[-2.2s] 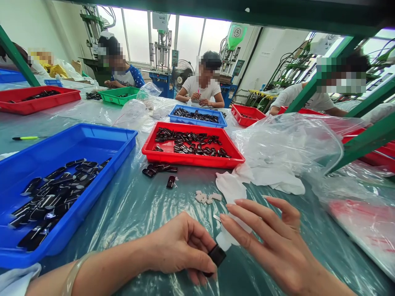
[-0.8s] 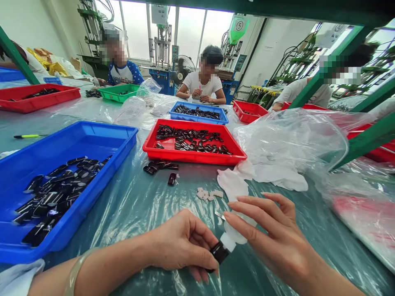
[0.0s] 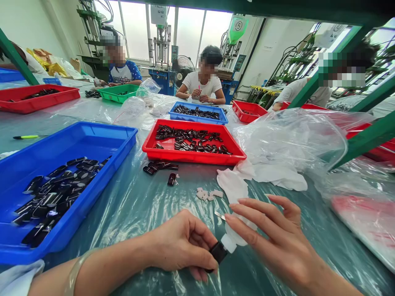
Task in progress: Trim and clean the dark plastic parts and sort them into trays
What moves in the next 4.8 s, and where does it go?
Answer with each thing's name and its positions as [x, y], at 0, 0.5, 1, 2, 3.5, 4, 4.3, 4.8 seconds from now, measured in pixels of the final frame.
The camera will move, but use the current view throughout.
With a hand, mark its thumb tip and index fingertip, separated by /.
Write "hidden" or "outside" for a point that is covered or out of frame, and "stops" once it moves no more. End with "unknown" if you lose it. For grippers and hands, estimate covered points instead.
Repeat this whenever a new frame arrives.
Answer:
translucent squeeze bottle: [238, 231] [286, 203] [282, 206] stops
glossy black plastic part: [218, 253] [214, 246] [193, 197] [201, 216] [200, 220] stops
small pale plastic tab: hidden hidden hidden [211, 211] [201, 215] stops
left hand: [222, 268]/[225, 260] [216, 259]/[223, 250] [203, 201]/[199, 200] [204, 224]/[206, 223] [201, 226]/[209, 228] [202, 226]/[205, 229] [202, 227]/[204, 228] [203, 227]/[208, 227]
right hand: [252, 228]/[228, 221] [271, 205]/[272, 197] unknown

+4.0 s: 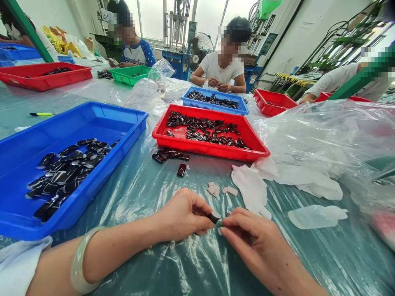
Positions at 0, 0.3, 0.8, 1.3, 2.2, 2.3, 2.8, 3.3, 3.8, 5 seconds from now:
small pale plastic tab: [216, 215] [217, 215] [217, 215] [216, 216] [215, 214] [215, 214] [215, 216] [215, 214] [216, 206] hidden
left hand: [214, 226]/[216, 228] [214, 227]/[216, 227] [215, 227]/[220, 227] [214, 229]/[224, 229] [214, 227]/[225, 226] [214, 227]/[224, 225] [214, 227]/[221, 228] [215, 227]/[222, 228] [222, 212]/[213, 224] [134, 171]/[140, 160]
right hand: [223, 222]/[222, 231] [224, 225]/[226, 241] [223, 220]/[219, 219] [223, 223]/[213, 218] [224, 221]/[212, 216] [224, 221]/[212, 217] [225, 225]/[213, 221] [223, 223]/[214, 218] [218, 230]/[217, 199] unknown

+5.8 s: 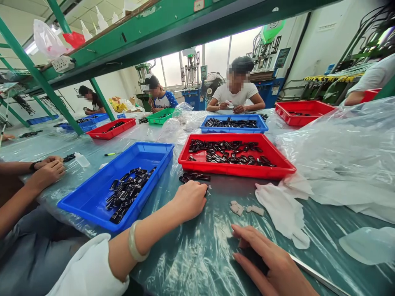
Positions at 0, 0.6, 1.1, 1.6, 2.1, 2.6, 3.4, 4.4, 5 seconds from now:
translucent squeeze bottle: [369, 245] [369, 245] [369, 245] [369, 245] [369, 245] [376, 242] [262, 226] [264, 234] [262, 234]
glossy black plastic part: [206, 190] [208, 191] [233, 237] [237, 234] [231, 227] [236, 232] [240, 240] [241, 244] [241, 247]
left hand: [203, 198]/[204, 195] [204, 194]/[209, 194] [237, 233]/[233, 226] [243, 225]/[241, 232] [241, 217]/[237, 229] [248, 232]/[243, 234] [247, 254]/[250, 258] [247, 259]/[248, 266] [247, 262]/[247, 268]
right hand: [241, 249]/[231, 229] [244, 246]/[234, 225] [238, 248]/[231, 239] [238, 245]/[235, 220] [245, 241]/[241, 217] [357, 233]/[375, 218] [279, 216]/[250, 206] [269, 225]/[250, 219] [269, 231]/[249, 221]

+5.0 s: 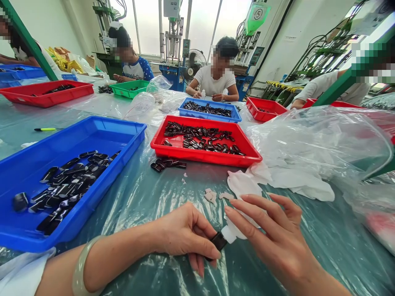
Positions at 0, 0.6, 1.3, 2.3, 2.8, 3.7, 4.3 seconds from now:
translucent squeeze bottle: [238, 225] [236, 224] [241, 229] [296, 209] stops
glossy black plastic part: [218, 243] [219, 245] [219, 245] [212, 222] [209, 223] [212, 232] [210, 230]
small pale plastic tab: [226, 196] [226, 196] [226, 196] [226, 196] [227, 196] [217, 227] [212, 225]
left hand: [223, 258]/[223, 263] [225, 260]/[222, 268] [223, 261]/[223, 265] [226, 233]/[220, 238] [220, 217]/[217, 232] [217, 242]/[220, 244] [214, 241]/[216, 245]
right hand: [248, 224]/[228, 214] [244, 220]/[226, 210] [248, 220]/[229, 215] [294, 205]/[305, 189] [234, 197]/[231, 199] [221, 230]/[215, 233] [221, 233]/[208, 231]

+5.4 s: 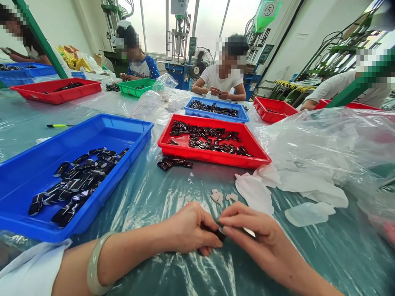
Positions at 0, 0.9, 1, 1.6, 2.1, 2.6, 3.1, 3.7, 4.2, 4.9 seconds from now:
small pale plastic tab: hidden [219, 232] [220, 232] [220, 230] [220, 230] [220, 229] [219, 229] [220, 218] [222, 222] hidden
left hand: [224, 245]/[214, 249] [221, 245]/[210, 246] [222, 245]/[212, 246] [223, 245]/[219, 249] [222, 246]/[219, 249] [221, 243]/[221, 248] [222, 244]/[221, 251] [229, 222]/[217, 238] [231, 226]/[218, 241] [101, 160]/[96, 167]
right hand: [225, 222]/[217, 227] [214, 203]/[215, 211] [223, 216]/[224, 227] [231, 231]/[221, 232] [231, 235]/[223, 234] [230, 234]/[222, 232] [229, 237]/[221, 235] [234, 232]/[228, 210] [223, 241]/[221, 216] [220, 248]/[214, 221]

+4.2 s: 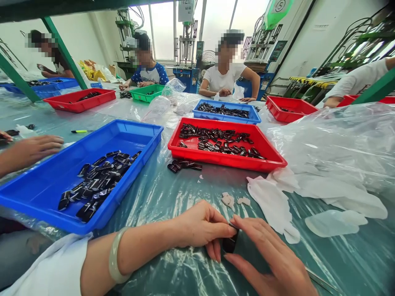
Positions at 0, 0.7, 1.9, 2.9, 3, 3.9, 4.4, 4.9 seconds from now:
translucent squeeze bottle: [334, 223] [334, 223] [334, 223] [334, 223] [334, 223] [260, 222] [256, 228] [257, 232]
glossy black plastic part: [173, 168] [173, 168] [225, 225] [232, 239] [233, 242] [234, 244] [235, 247] [236, 247]
left hand: [244, 231]/[231, 246] [119, 162]/[114, 168] [228, 214]/[224, 214] [242, 234]/[232, 236] [245, 238]/[232, 238] [242, 260]/[236, 255] [240, 262]/[236, 261] [240, 264]/[239, 263]
right hand: [236, 246]/[233, 220] [233, 253]/[226, 225] [240, 245]/[235, 219] [299, 241]/[325, 212] [344, 232]/outside [275, 217]/[252, 205] [273, 223]/[248, 217] [273, 225]/[248, 221]

